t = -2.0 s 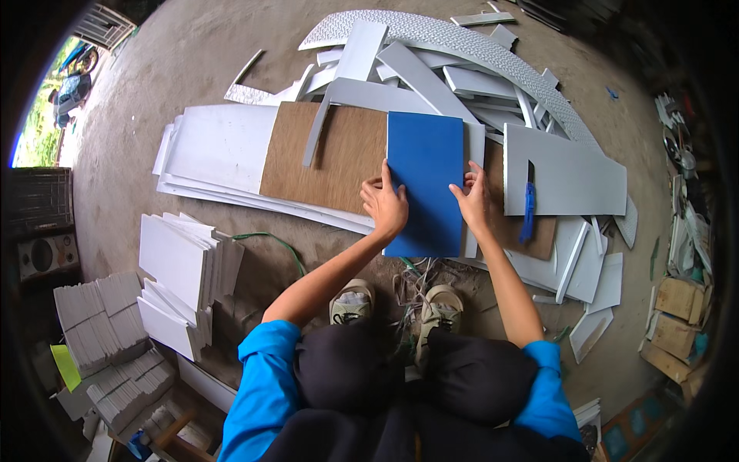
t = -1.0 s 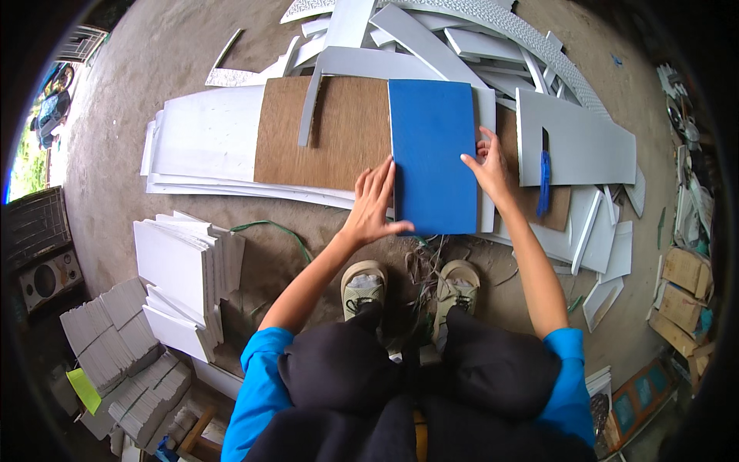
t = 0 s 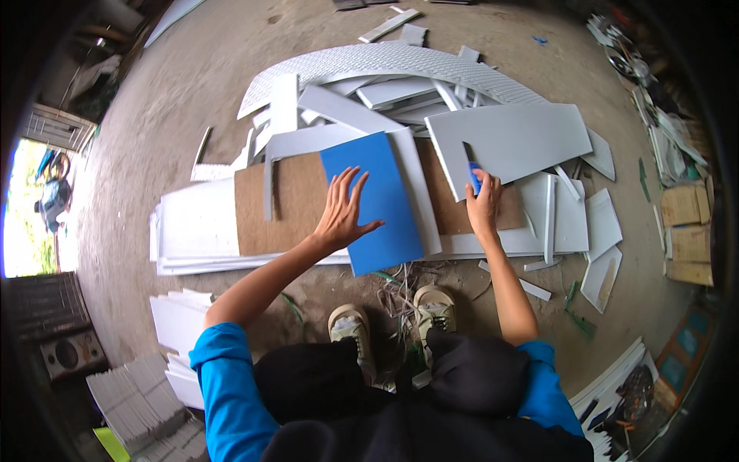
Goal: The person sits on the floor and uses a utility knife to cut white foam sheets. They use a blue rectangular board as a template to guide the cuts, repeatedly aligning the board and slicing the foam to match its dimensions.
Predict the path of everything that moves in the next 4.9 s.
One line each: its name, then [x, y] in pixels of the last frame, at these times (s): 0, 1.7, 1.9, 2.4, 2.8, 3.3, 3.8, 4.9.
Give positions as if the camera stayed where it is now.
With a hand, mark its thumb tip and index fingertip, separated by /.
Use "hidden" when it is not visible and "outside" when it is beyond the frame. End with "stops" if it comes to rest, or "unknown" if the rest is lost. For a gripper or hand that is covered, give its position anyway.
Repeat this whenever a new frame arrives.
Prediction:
blue rectangular template board: [374, 202] [374, 202] [374, 202] [372, 211] [360, 214] stops
blue utility knife: [475, 173] [499, 215] [436, 180] [414, 156] [389, 144] [371, 148] [365, 144] [365, 146]
left hand: [383, 224]/[367, 173] [492, 178]/[483, 193] [398, 187]/[378, 159] [381, 203]/[375, 154] [372, 206]/[358, 157] [385, 220]/[359, 161] [384, 219]/[357, 160] [387, 225]/[355, 163]
right hand: [469, 185]/[478, 172] [497, 221]/[489, 226] [440, 192]/[439, 197] [418, 168]/[419, 174] [397, 151]/[403, 152] [377, 156]/[383, 150] [371, 154]/[377, 149] [371, 153]/[378, 148]

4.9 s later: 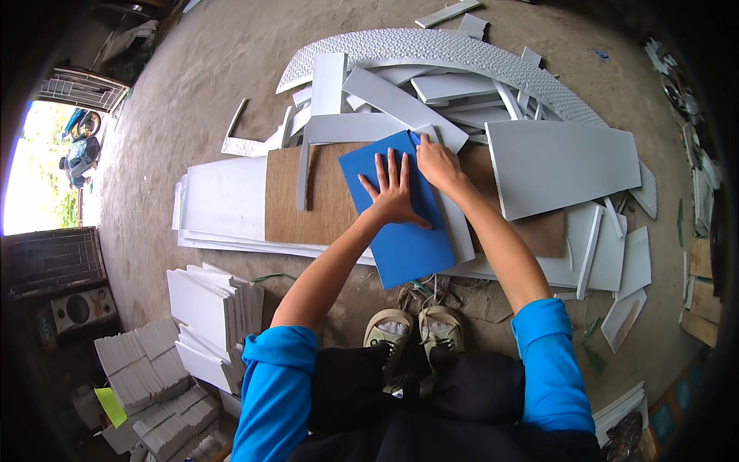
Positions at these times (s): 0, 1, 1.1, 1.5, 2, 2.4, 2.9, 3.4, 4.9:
blue utility knife: [415, 140] [432, 148] [418, 137] [420, 146] [466, 254] [416, 139] [441, 204] [446, 186] [419, 139]
right hand: [420, 148]/[428, 144] [438, 162]/[445, 158] [424, 147]/[431, 143] [427, 160]/[429, 158] [469, 259]/[474, 252] [422, 149]/[428, 143] [445, 213]/[449, 210] [455, 197]/[458, 196] [424, 148]/[430, 145]

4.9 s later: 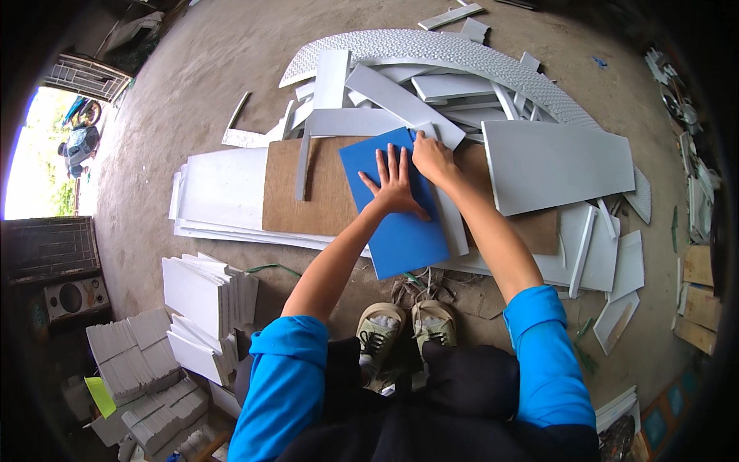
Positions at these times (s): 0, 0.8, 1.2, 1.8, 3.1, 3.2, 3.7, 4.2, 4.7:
blue rectangular template board: [395, 204] [395, 204] [395, 204] [393, 204] [397, 202] [391, 202] [303, 183] [296, 180] [296, 180]
blue utility knife: [413, 135] [409, 132] [452, 259] [409, 135] [453, 189] [440, 187] [358, 174] [416, 161] [470, 206]
white rectangular foam sheet: [453, 226] [453, 226] [453, 226] [453, 226] [453, 226] [453, 226] [453, 226] [453, 226] [403, 202]
left hand: [426, 220]/[400, 149] [427, 220]/[400, 149] [424, 217]/[396, 146] [423, 221]/[397, 149] [386, 226]/[349, 198] [384, 222]/[348, 202] [310, 206]/[279, 188] [340, 189]/[318, 163] [413, 167]/[391, 126]
right hand: [418, 144]/[424, 141] [415, 148]/[421, 145] [458, 270]/[462, 264] [410, 144]/[418, 141] [447, 186]/[449, 190] [436, 183]/[440, 187] [351, 165]/[355, 172] [409, 158]/[409, 163] [468, 217]/[471, 197]

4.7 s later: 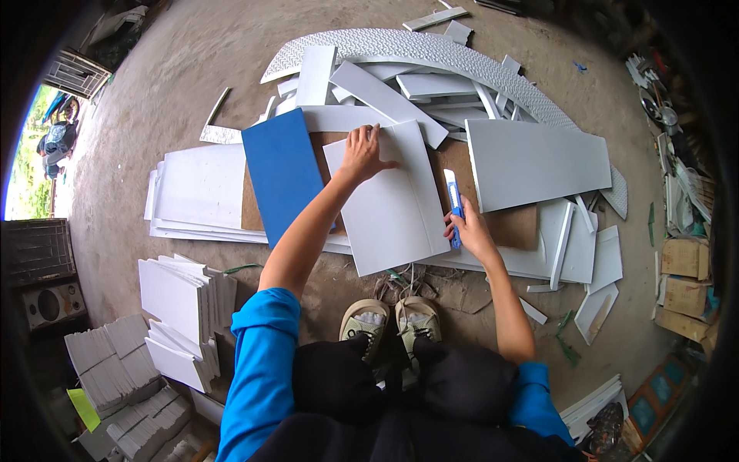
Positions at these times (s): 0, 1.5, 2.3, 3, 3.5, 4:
blue utility knife: [455, 203] [485, 144] [467, 132] [449, 122] [452, 141] [450, 139]
white rectangular foam sheet: [387, 199] [394, 158] [394, 164] [397, 170] stops
left hand: [397, 164]/[377, 124] [438, 116]/[413, 87] [434, 120]/[414, 90] [427, 117]/[418, 102] [426, 121]/[422, 103] [423, 112]/[420, 96]
right hand: [453, 214]/[456, 194] [480, 171]/[487, 161] unknown

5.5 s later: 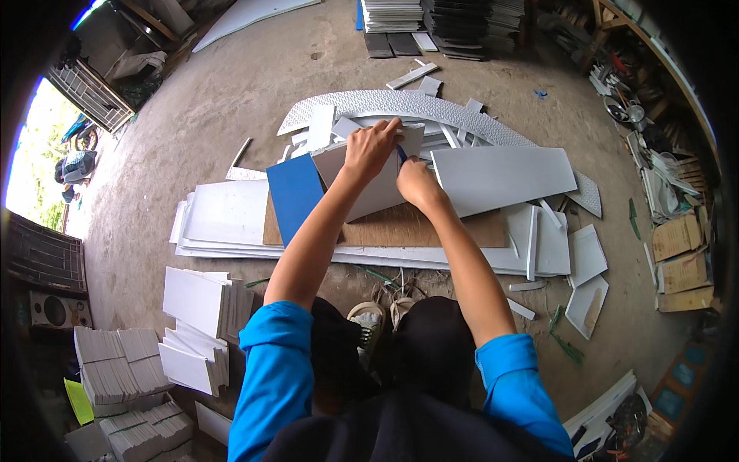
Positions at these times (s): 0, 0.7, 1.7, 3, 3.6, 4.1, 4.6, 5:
blue utility knife: [402, 154] [402, 169] [402, 171] [408, 219] [402, 210] [404, 215] stops
white rectangular foam sheet: [372, 181] [369, 186] [374, 181] [370, 181] [368, 179] [372, 183] [367, 188] [349, 180]
left hand: [401, 139]/[395, 125] [402, 152]/[387, 139] [402, 153]/[390, 140] [395, 143]/[382, 127] [398, 148]/[386, 131] [401, 150]/[390, 135] [388, 138]/[377, 124] [388, 219]/[382, 188]
right hand: [409, 175]/[413, 171] [406, 185]/[410, 185] [402, 187]/[408, 183] [407, 227]/[415, 222] [401, 212]/[409, 208] [402, 212]/[406, 210] [403, 227]/[411, 225] [404, 226]/[411, 224]

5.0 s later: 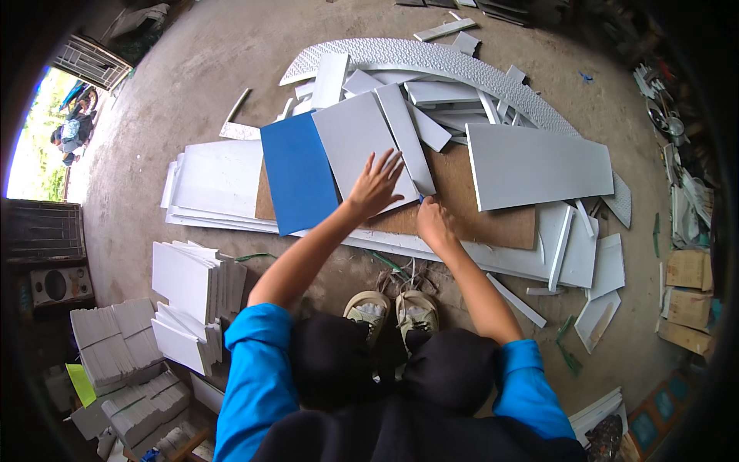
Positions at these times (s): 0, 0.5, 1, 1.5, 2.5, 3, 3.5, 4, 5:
blue utility knife: [423, 200] [424, 206] [424, 212] [427, 222] [450, 220] [439, 227] [436, 226] [416, 189] hidden
white rectangular foam sheet: [360, 148] [361, 151] [360, 152] [360, 151] [357, 152] [349, 153] [340, 159] [342, 163] [170, 260]
narrow white foam strip: [405, 139] [405, 139] [405, 139] [405, 139] [409, 141] [449, 156] [455, 184] [455, 184] hidden
left hand: [404, 200]/[401, 162] [409, 208]/[405, 168] [409, 207]/[408, 167] [407, 206]/[403, 163] [406, 206]/[408, 178] [402, 202]/[416, 183] [406, 199]/[417, 183] [360, 214]/[342, 190] [183, 301]/[176, 298]
right hand: [422, 208]/[430, 206] [422, 215]/[431, 217] [423, 222]/[432, 220] [425, 229]/[433, 228] [445, 225]/[455, 220] [435, 233]/[442, 231] [434, 231]/[443, 230] [422, 207]/[431, 187] [202, 249]/[189, 216]

